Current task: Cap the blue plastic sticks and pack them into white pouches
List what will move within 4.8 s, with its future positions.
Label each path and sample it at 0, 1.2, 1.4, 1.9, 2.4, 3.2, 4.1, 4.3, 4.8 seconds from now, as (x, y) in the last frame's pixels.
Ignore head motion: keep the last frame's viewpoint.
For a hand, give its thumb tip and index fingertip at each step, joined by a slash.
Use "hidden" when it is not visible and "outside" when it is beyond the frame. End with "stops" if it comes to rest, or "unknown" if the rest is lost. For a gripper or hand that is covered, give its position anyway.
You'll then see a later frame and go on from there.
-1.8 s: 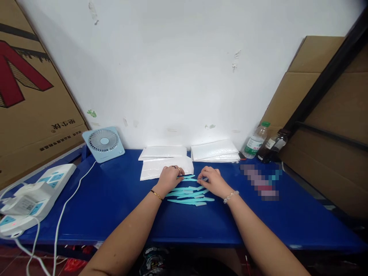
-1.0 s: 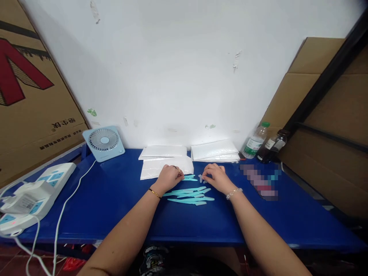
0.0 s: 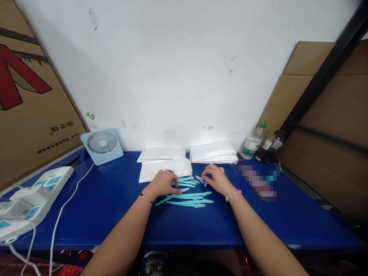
bunch of blue plastic sticks: (187, 195) (189, 192) (188, 189) (189, 192) (189, 184) (188, 183) (184, 183) (188, 183) (185, 181)
left hand: (181, 192)/(177, 187) (191, 192)/(188, 189) (184, 181)/(181, 183) (186, 198)/(184, 192) (184, 187)/(182, 187) (185, 189)/(180, 189) (179, 180)/(178, 179) (187, 195)/(186, 191) (180, 177)/(180, 183)
right hand: (203, 176)/(203, 177) (203, 193)/(206, 191) (203, 183)/(206, 184) (199, 200)/(200, 195) (200, 185)/(202, 186) (203, 186)/(205, 186) (199, 207)/(198, 203) (201, 196)/(199, 197) (208, 173)/(207, 175)

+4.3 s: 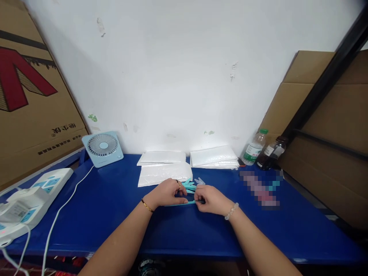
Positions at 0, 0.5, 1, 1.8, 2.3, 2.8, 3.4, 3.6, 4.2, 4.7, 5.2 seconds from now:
left hand: (187, 202)/(186, 197) (180, 182)/(180, 188) (181, 182)/(179, 187) (180, 191)/(180, 188) (182, 184)/(183, 186) (182, 187)/(184, 189) (182, 187)/(184, 189) (186, 193)/(186, 195) (186, 189)/(185, 187) (184, 185)/(183, 184) (188, 194)/(184, 188)
right hand: (201, 202)/(199, 204) (208, 179)/(208, 181) (202, 184)/(201, 184) (207, 200)/(208, 198) (205, 186)/(204, 188) (203, 189)/(202, 190) (202, 190)/(201, 191) (199, 194)/(198, 196) (205, 191)/(205, 191) (202, 187)/(202, 189) (203, 188)/(201, 189)

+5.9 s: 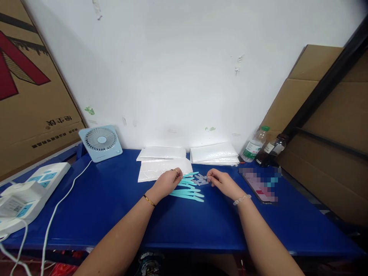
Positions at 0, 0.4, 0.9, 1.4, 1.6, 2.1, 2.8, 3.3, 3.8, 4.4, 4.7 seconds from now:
left hand: (182, 176)/(181, 179) (185, 178)/(184, 181) (185, 179)/(184, 182) (180, 185)/(180, 184) (180, 184)/(180, 185) (181, 184)/(180, 186) (187, 188)/(185, 185) (179, 181)/(178, 180) stops
right hand: (210, 177)/(208, 179) (207, 177)/(206, 175) (203, 181)/(202, 177) (207, 184)/(205, 184) (207, 184)/(205, 184) (203, 184)/(203, 186) (200, 186)/(198, 187) (204, 184)/(204, 187) (201, 185)/(199, 188) (206, 181)/(203, 182) (205, 181)/(204, 184)

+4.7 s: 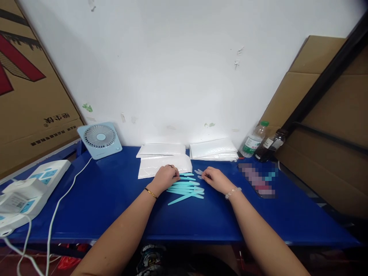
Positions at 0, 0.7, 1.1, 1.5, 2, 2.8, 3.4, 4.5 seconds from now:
left hand: (179, 178)/(177, 180) (184, 179)/(182, 177) (178, 172)/(178, 175) (181, 176)/(179, 179) (184, 179)/(183, 182) (182, 173)/(181, 175) (181, 173)/(181, 175) (184, 195)/(183, 190)
right hand: (204, 176)/(203, 180) (200, 178)/(200, 182) (200, 174)/(200, 175) (203, 177)/(203, 178) (197, 181)/(196, 182) (201, 177)/(200, 178) (201, 176)/(200, 177) (191, 197)/(189, 191)

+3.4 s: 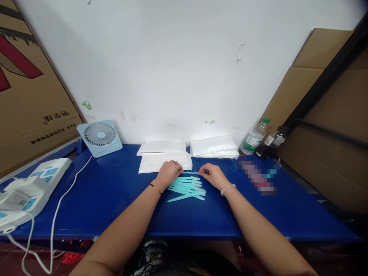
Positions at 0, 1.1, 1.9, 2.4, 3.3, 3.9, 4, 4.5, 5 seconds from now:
bunch of blue plastic sticks: (187, 187) (188, 190) (195, 207) (207, 235) (245, 195) (222, 194) (224, 196) (230, 185) (206, 210)
white bubble pouch: (164, 161) (164, 161) (164, 161) (164, 161) (178, 155) (190, 242) (187, 243) (197, 251) (194, 264)
left hand: (182, 171)/(181, 173) (185, 192)/(184, 187) (205, 200)/(203, 194) (219, 236)/(206, 231) (174, 158)/(173, 156) (190, 209)/(214, 211) (192, 210)/(210, 207) (202, 230)/(221, 218) (188, 228)/(214, 217)
right hand: (202, 173)/(201, 174) (192, 194)/(190, 188) (194, 197)/(183, 182) (208, 241)/(190, 231) (228, 181)/(222, 177) (207, 206)/(212, 205) (209, 207)/(209, 201) (221, 165)/(215, 173) (214, 186)/(196, 183)

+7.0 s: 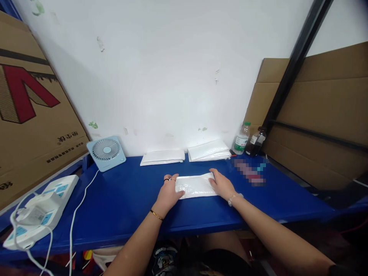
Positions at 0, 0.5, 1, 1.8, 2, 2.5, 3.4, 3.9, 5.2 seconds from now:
white bubble pouch: (194, 186) (165, 154) stops
white bubble pouch: (208, 149) (208, 149) (206, 147) (187, 177) (186, 176) (177, 169) (145, 176) stops
bunch of blue plastic sticks: hidden hidden hidden hidden hidden (199, 176) (185, 184) (192, 185) (192, 185)
left hand: (184, 191)/(178, 175) (154, 156)/(146, 148) (165, 170)/(157, 157) (173, 186)/(182, 167) (169, 184)/(180, 167) (166, 175)/(174, 161) (159, 181)/(156, 163) (180, 181)/(178, 179) (190, 169)/(189, 177)
right hand: (211, 178)/(210, 171) (188, 144)/(189, 141) (219, 143)/(222, 136) (211, 168)/(212, 162) (209, 173)/(208, 166) (198, 186)/(196, 168) (192, 188)/(189, 176) (200, 176)/(199, 175) (195, 167)/(197, 169)

